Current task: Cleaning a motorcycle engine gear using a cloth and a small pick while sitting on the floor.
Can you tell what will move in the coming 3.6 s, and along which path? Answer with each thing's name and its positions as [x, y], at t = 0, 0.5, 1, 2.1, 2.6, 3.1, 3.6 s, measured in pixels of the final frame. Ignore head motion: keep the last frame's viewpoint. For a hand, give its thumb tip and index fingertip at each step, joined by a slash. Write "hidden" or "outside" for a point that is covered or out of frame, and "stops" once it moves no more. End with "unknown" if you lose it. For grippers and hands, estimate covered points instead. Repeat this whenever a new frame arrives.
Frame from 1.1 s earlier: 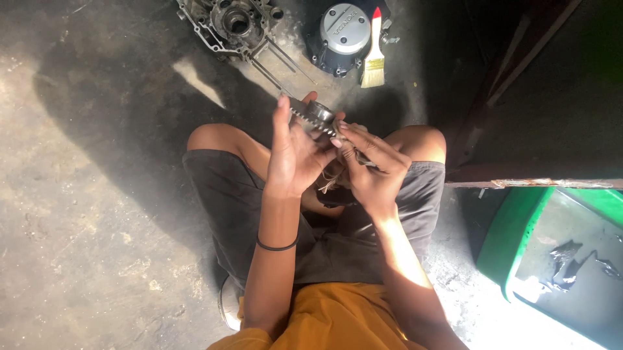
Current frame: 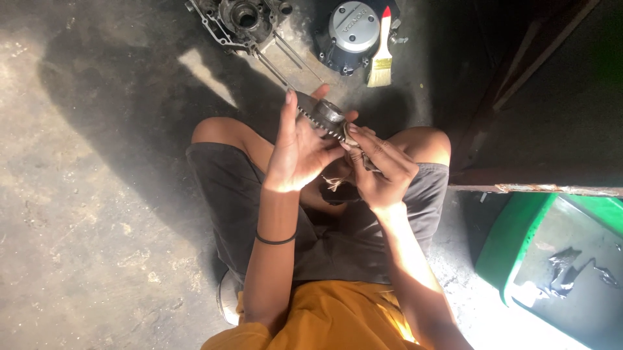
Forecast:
dark metal toothed gear: [320, 117] [319, 110] [324, 118] [322, 117] [323, 109] [307, 118] [289, 114]
dirty beige cloth rag: [349, 160] [340, 154] [343, 157] [344, 155] [351, 154] [339, 156] [336, 174]
left hand: [285, 94]/[324, 86] [316, 101]/[308, 76] [287, 93]/[335, 85] [277, 94]/[342, 87] [309, 103]/[323, 84] [270, 96]/[333, 84] [244, 97]/[300, 76]
right hand: [345, 142]/[348, 133] [337, 133]/[338, 125] [340, 149]/[339, 137] [339, 147]/[337, 138] [348, 134]/[347, 131] [339, 147]/[338, 138] [346, 147]/[348, 146]

